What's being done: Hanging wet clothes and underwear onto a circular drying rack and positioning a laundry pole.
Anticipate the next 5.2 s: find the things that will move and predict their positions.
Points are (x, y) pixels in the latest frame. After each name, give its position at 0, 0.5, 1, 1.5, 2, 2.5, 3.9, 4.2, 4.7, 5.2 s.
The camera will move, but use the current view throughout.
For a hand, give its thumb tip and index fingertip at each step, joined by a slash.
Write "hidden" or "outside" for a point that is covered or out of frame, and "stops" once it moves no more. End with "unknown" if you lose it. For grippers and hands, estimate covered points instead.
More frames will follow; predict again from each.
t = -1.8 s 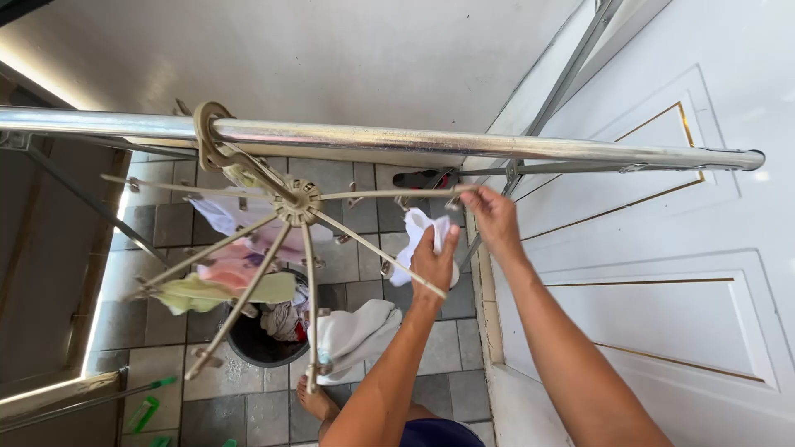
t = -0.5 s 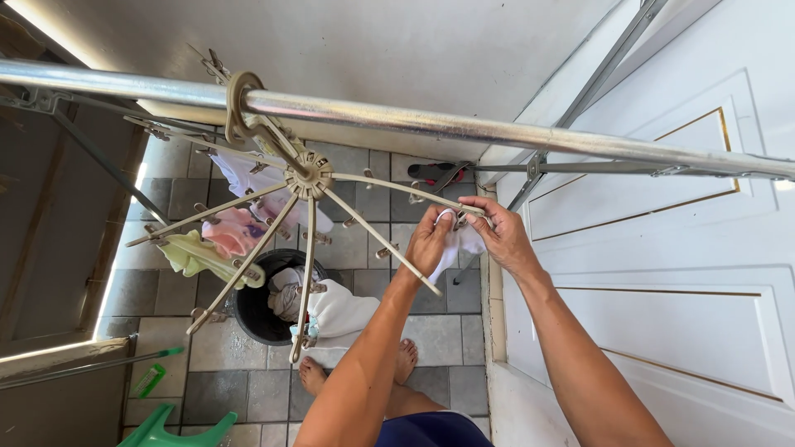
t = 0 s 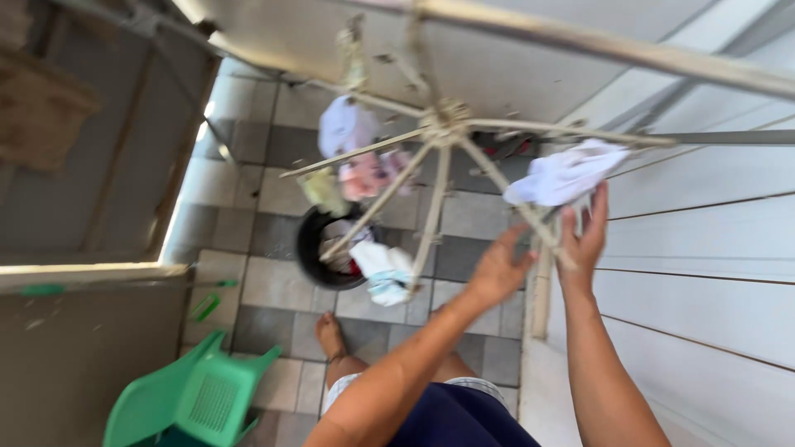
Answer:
beige circular clip hanger: (445, 124) (445, 124) (445, 124) (445, 124) (445, 124) (445, 124) (518, 87) (508, 99) (489, 110) (518, 122)
small off-white garment: (340, 238) (340, 238) (340, 238) (338, 248) (288, 265) (241, 308) (540, 181) (558, 186) (555, 192) (556, 194)
left hand: (532, 253)/(520, 225) (390, 323)/(395, 316) (281, 295)/(284, 291) (288, 297)/(291, 293) (310, 291)/(306, 267) (313, 309)/(308, 292) (569, 169)/(562, 173) (581, 163)/(575, 169) (582, 161)/(581, 159) (521, 278)/(524, 267)
right hand: (566, 208)/(601, 184) (410, 310)/(398, 306) (364, 270)/(362, 264) (360, 266)/(360, 266) (335, 287)/(329, 294) (317, 317)/(318, 260) (626, 127)/(653, 100) (623, 135)/(630, 121) (601, 155)/(605, 141) (555, 252)/(547, 251)

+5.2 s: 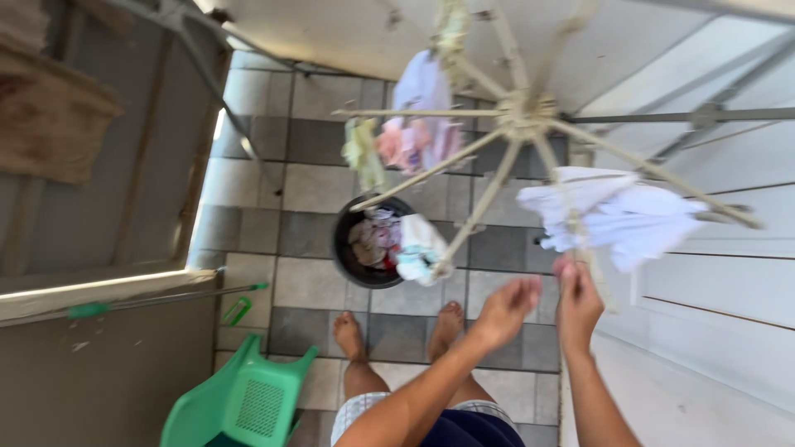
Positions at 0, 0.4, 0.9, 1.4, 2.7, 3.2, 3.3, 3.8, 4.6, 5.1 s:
patterned underwear with red waistband: (386, 241) (386, 241) (404, 244) (393, 246) (304, 306) (245, 237) (219, 215) (240, 252) (310, 329) (447, 347)
left hand: (536, 297)/(537, 284) (365, 297)/(367, 295) (329, 285)/(332, 282) (338, 283)/(342, 279) (280, 285)/(284, 286) (178, 265)/(181, 254) (172, 257)/(147, 233) (172, 263)/(163, 228) (220, 326)/(260, 326) (439, 407)/(430, 370)
right hand: (570, 268)/(561, 266) (390, 301)/(388, 295) (395, 250)/(394, 247) (383, 262)/(385, 257) (338, 283)/(340, 279) (334, 206)/(320, 181) (316, 209)/(296, 163) (317, 220)/(314, 185) (375, 298)/(386, 293) (497, 311)/(496, 321)

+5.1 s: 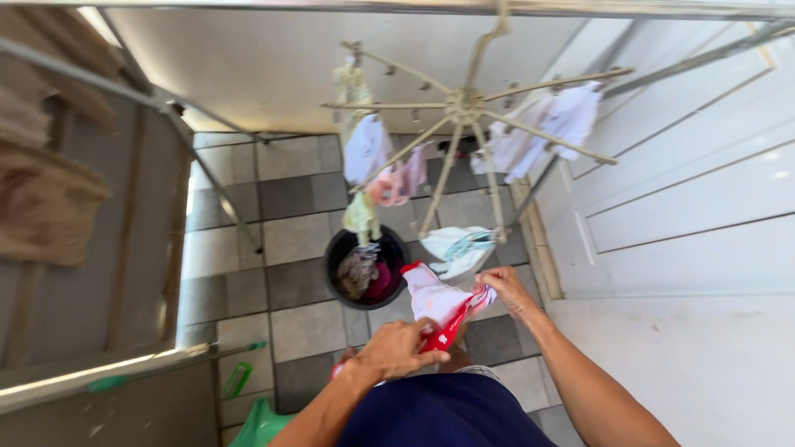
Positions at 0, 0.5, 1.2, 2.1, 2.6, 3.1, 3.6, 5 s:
beige circular clip hanger: (463, 106) (463, 106) (466, 118) (503, 122) stops
patterned underwear with red waistband: (441, 308) (561, 240) (526, 176) (511, 186) (519, 222) stops
patterned underwear with yellow waistband: (355, 273) (355, 273) (355, 273) (355, 273) (355, 273) (355, 273) (369, 287) (436, 321)
left hand: (446, 356)/(431, 331) (543, 266)/(535, 264) (527, 169)/(517, 173) (526, 189)/(510, 170) (461, 266)/(462, 262) (341, 308)/(346, 306) (316, 343)/(320, 339) (438, 325)/(400, 299)
right hand: (478, 278)/(479, 289) (587, 198)/(578, 210) (546, 138)/(549, 125) (558, 167)/(552, 150) (481, 296)/(479, 292) (387, 306)/(387, 301) (385, 300)/(379, 297) (422, 304)/(427, 308)

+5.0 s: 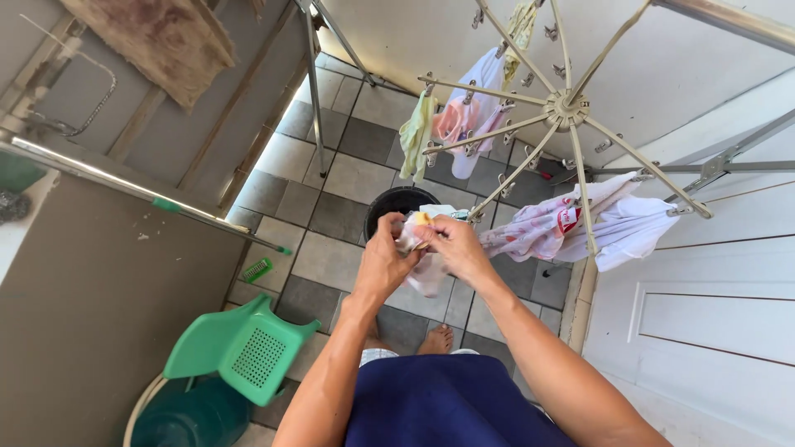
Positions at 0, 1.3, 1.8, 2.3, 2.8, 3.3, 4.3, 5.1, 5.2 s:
beige circular clip hanger: (566, 109) (566, 109) (566, 109) (566, 109) (566, 109) (544, 92) (518, 107) (516, 132) (519, 133)
patterned underwear with yellow waistband: (422, 248) (496, 248) (499, 295) (482, 279) (511, 261) (509, 205) (511, 207) (474, 215) (475, 218)
left hand: (423, 251)/(399, 216) (449, 277)/(453, 261) (513, 275)/(505, 279) (485, 253)/(483, 253) (532, 235)/(525, 240) (534, 186)/(526, 190) (518, 164)/(527, 163) (484, 210)/(459, 200) (461, 220)/(444, 209)
right hand: (416, 229)/(420, 240) (583, 193)/(561, 205) (513, 282)/(509, 272) (545, 274)/(536, 260) (575, 213)/(576, 206) (548, 155)/(564, 144) (544, 160)/(546, 157) (524, 174)/(518, 179) (518, 188)/(519, 184)

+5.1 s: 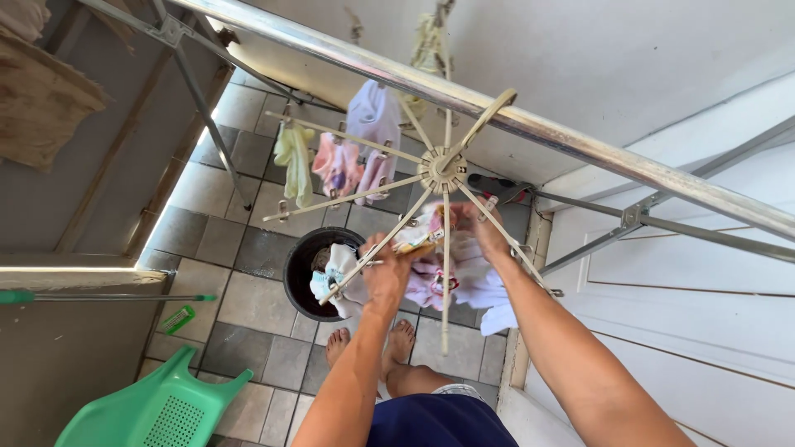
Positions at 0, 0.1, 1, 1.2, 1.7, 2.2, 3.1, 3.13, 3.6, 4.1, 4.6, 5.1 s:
beige circular clip hanger: (442, 169) (446, 169) (466, 182) (489, 151) (489, 151) (489, 151) (489, 151) (489, 151) (489, 151) (489, 151) (487, 133) (488, 137)
patterned underwear with yellow waistband: (422, 236) (425, 238) (449, 241) (452, 220) stops
white underwear with pink trim: (336, 249) (336, 249) (336, 249) (336, 249) (336, 249) (350, 263) (235, 296) (231, 295) (257, 274) (315, 287) (387, 231) (410, 200)
left hand: (418, 251)/(391, 242) (399, 258)/(380, 245) (436, 267)/(402, 243) (471, 296)/(448, 275) (313, 314)/(315, 311) (261, 287)/(266, 286) (144, 273)/(139, 272) (142, 274)/(138, 273) (168, 273)/(172, 269) (336, 278)/(343, 273) (399, 226)/(396, 222) (418, 191)/(421, 194)
right hand: (459, 209)/(455, 213) (454, 223)/(457, 217) (485, 256)/(489, 227) (498, 272)/(504, 240) (316, 327)/(316, 324) (351, 285)/(349, 273) (333, 297)/(324, 284) (334, 298)/(327, 284) (348, 264)/(342, 261) (385, 281)/(394, 265) (444, 192)/(434, 164) (440, 192)/(435, 175)

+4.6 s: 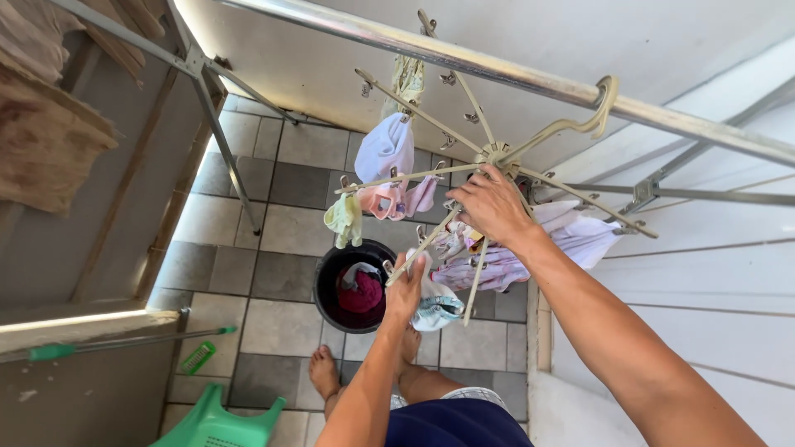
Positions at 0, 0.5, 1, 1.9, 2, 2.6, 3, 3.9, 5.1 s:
beige circular clip hanger: (497, 161) (500, 167) (508, 167) (459, 185) stops
white underwear with pink trim: (410, 263) (429, 232) (437, 239) (412, 221) stops
bright pink underwear: (360, 293) (360, 293) (360, 293) (360, 293) (360, 293) (372, 317) (334, 297) (292, 272) (284, 333)
left hand: (422, 258)/(417, 254) (436, 221)/(438, 224) (430, 249)/(422, 236) (389, 352)/(384, 335) (373, 362)/(377, 340) (257, 324)/(258, 317) (286, 327)/(290, 321) (243, 315)/(245, 295) (268, 351)/(261, 342)
right hand: (464, 221)/(451, 196) (460, 222)/(453, 207) (467, 228)/(447, 191) (337, 317)/(334, 311) (339, 308)/(334, 304) (365, 326)/(367, 325) (340, 319)/(343, 316) (339, 297)/(313, 282) (329, 357)/(318, 355)

